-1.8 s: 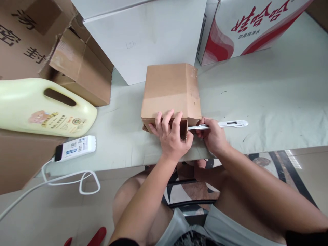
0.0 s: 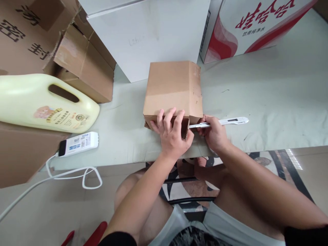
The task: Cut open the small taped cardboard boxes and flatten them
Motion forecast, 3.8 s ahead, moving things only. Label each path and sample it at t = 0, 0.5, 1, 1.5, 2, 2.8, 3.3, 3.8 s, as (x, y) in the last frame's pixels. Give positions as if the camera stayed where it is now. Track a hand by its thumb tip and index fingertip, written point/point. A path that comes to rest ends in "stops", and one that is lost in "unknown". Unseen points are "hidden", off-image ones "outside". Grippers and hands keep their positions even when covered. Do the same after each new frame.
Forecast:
small brown cardboard box: (173, 94) (173, 93) (171, 97) (173, 97) (173, 96) (151, 90) (163, 88) (169, 76)
white utility knife: (219, 122) (220, 123) (222, 122) (222, 124) (215, 129) (226, 124) (223, 124) (232, 150)
left hand: (186, 129)/(182, 112) (185, 129)/(182, 112) (165, 127)/(152, 110) (147, 113)/(149, 112) unknown
right hand: (203, 118)/(202, 127) (203, 119)/(201, 128) (205, 116)/(203, 126) (216, 112)/(208, 120) (212, 117)/(201, 124) (224, 111)/(207, 113) (219, 112)/(194, 108) (218, 149)/(194, 117)

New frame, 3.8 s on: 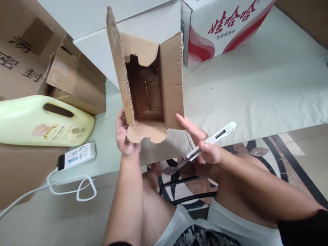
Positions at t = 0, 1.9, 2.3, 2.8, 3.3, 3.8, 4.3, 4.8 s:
small brown cardboard box: (148, 85) (125, 83) (144, 92) (150, 96) (151, 96) (156, 98) (158, 103) (154, 99)
white utility knife: (209, 143) (198, 123) (202, 123) (203, 118) (202, 123) (200, 123) (196, 127) (221, 126)
left hand: (123, 128)/(127, 110) (123, 119)/(130, 116) (123, 116)/(132, 114) (137, 120)/(139, 119) (145, 124)/(140, 127) (144, 122)/(146, 127) (140, 126)/(143, 120) (137, 124)/(135, 112)
right hand: (198, 144)/(175, 118) (182, 114)/(187, 113) (183, 116)/(189, 110) (185, 113)/(191, 109) (184, 113)/(193, 110) (187, 114)/(190, 107) (186, 117)/(188, 114) (209, 114)/(196, 108)

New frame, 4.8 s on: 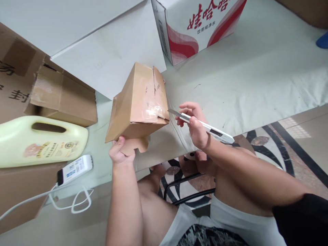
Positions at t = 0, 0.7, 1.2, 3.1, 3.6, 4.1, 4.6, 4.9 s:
small brown cardboard box: (138, 106) (145, 105) (146, 105) (144, 106) (142, 113) (153, 122) (152, 127) (159, 125)
white utility knife: (204, 127) (205, 122) (204, 122) (188, 127) (204, 124) (221, 117) (219, 119) (232, 118)
left hand: (122, 135)/(122, 121) (133, 135)/(128, 121) (145, 133)/(136, 120) (142, 134)/(134, 121) (110, 135)/(126, 130) (113, 126)/(117, 131) (147, 182)/(104, 128) (161, 172)/(115, 131)
right hand: (189, 116)/(179, 111) (180, 113)/(178, 112) (178, 114)/(180, 114) (177, 120)/(180, 119) (186, 113)/(199, 108) (193, 109)/(204, 100) (196, 104)/(207, 102) (214, 97)/(217, 96)

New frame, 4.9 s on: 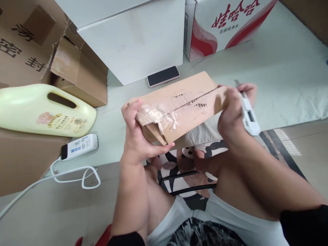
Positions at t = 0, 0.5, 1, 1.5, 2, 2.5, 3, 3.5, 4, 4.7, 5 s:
small brown cardboard box: (178, 109) (196, 111) (197, 107) (196, 107) (197, 105) (197, 105) (196, 105) (197, 105) (195, 106) (196, 111) (197, 105)
white utility knife: (248, 111) (257, 141) (241, 157) (230, 155) (238, 152) (230, 150) (236, 151) (238, 150) (253, 140) (245, 135) (233, 146)
left hand: (172, 154)/(141, 104) (186, 157)/(160, 115) (190, 156)/(164, 119) (192, 152)/(168, 119) (192, 154)/(167, 120) (194, 152)/(171, 120) (194, 154)/(169, 120) (193, 148)/(170, 123) (188, 155)/(165, 120) (168, 137)/(164, 115) (167, 132)/(166, 115)
right hand: (235, 90)/(236, 90) (227, 129)/(225, 126) (203, 150)/(207, 149) (195, 150)/(200, 150) (198, 144)/(205, 146) (197, 146)/(204, 147) (197, 146)/(203, 146) (198, 139)/(204, 143) (207, 129)/(217, 130) (210, 126)/(211, 126) (199, 143)/(201, 140)

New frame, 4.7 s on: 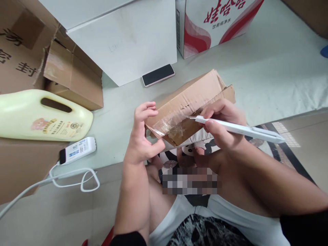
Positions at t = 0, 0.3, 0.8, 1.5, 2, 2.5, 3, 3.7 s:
small brown cardboard box: (190, 108) (191, 103) (194, 102) (191, 99) (179, 91) (183, 92) (185, 91) (187, 93)
white utility knife: (238, 129) (227, 141) (226, 141) (225, 134) (213, 139) (230, 114) (226, 119) (227, 116)
left hand: (164, 136)/(157, 114) (162, 131)/(161, 114) (167, 133)/(165, 114) (163, 129)/(163, 115) (169, 125)/(162, 120) (168, 126)/(166, 122) (169, 124)/(174, 109) (164, 125)/(176, 111)
right hand: (204, 123)/(205, 123) (194, 141)/(196, 137) (192, 143)/(194, 140) (193, 133)/(197, 133) (186, 135)/(191, 131) (195, 104)/(201, 108) (189, 114)/(195, 117) (191, 116)/(197, 119)

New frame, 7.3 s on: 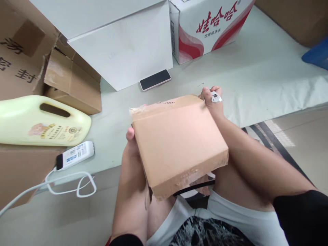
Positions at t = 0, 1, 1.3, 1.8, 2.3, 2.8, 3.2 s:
small brown cardboard box: (178, 145) (148, 134) (138, 130) (146, 129) (283, 39) outside hidden
white utility knife: (215, 97) (194, 101) (184, 89) stops
right hand: (204, 87)/(204, 90) (194, 106)/(191, 95) (188, 99)/(190, 110) (190, 116)/(189, 115) (245, 98)/(252, 104) (277, 25)/(302, 11) (187, 97)/(190, 93)

